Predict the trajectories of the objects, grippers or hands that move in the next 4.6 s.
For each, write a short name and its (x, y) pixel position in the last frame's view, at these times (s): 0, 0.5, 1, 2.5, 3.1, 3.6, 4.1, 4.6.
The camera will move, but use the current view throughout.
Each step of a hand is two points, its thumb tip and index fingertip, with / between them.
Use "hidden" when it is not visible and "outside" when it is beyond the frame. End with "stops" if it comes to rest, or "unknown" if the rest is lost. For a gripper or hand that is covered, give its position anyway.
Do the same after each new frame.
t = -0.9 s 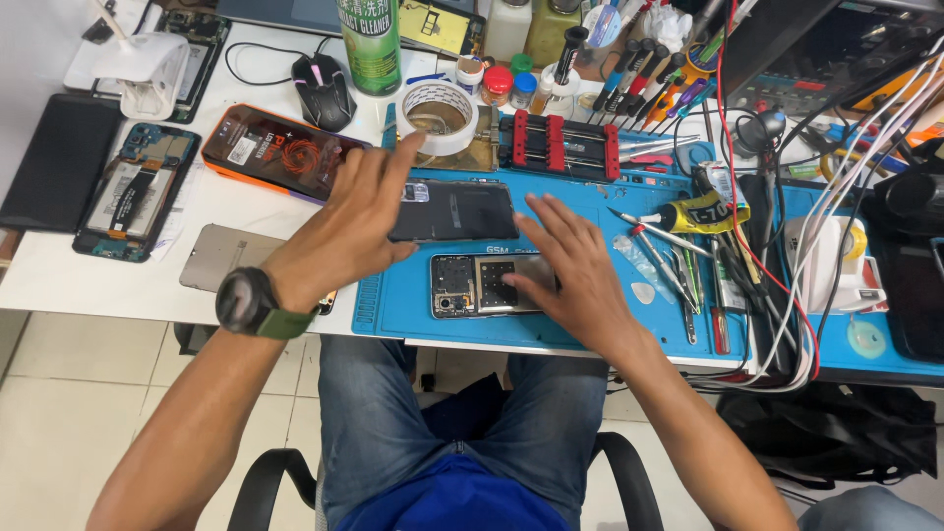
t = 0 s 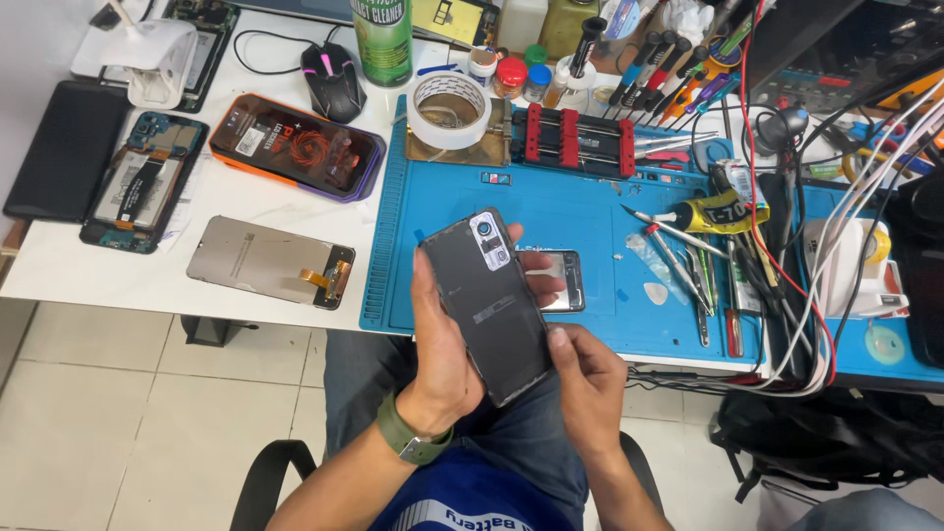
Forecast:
black phone back cover: (488, 305) (509, 310) (516, 295) (438, 226) (450, 269) (439, 283) (438, 304) (434, 320)
blue rotary tool with thin metal rod: hidden hidden hidden (868, 108) (515, 478) (521, 484) (525, 489) (534, 487)
left hand: (418, 261)/(520, 241) (441, 264)/(549, 253) (455, 229)/(558, 247) (358, 206)/(474, 168) (363, 259)/(486, 206) (347, 285)/(476, 222) (345, 298)/(481, 244) (347, 297)/(485, 264)
right hand: (557, 340)/(540, 346) (533, 353)/(575, 312) (497, 497)/(488, 420) (884, 62)/(870, 85) (508, 502)/(521, 430) (512, 512)/(522, 441) (519, 516)/(532, 442) (525, 518)/(538, 442)

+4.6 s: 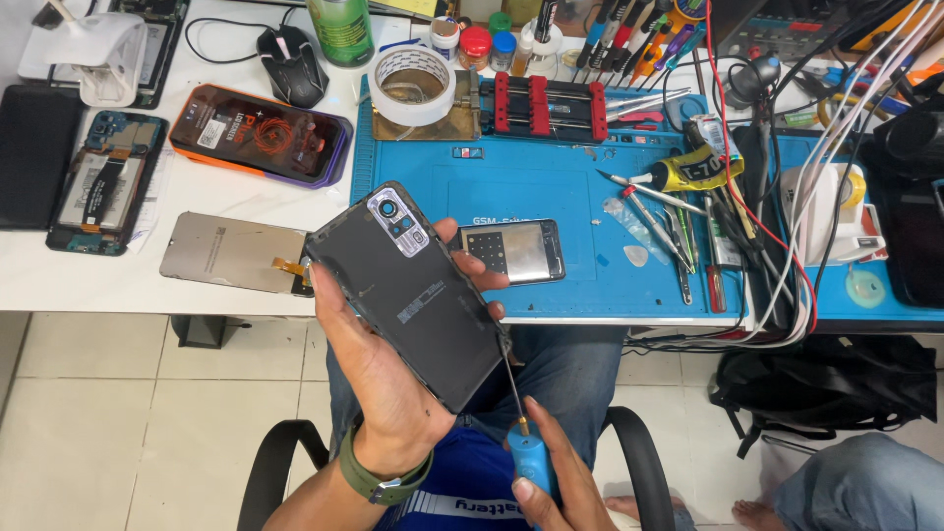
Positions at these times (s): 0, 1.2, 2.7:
black phone back cover: (407, 295) (437, 296) (452, 336)
blue rotary tool with thin metal rod: (529, 456) (555, 482) (557, 487)
left hand: (314, 278)/(455, 236) (464, 290)/(485, 272) (481, 356)/(491, 331)
right hand: (522, 486)/(531, 412) (544, 503)/(548, 434) (547, 509)/(546, 437)

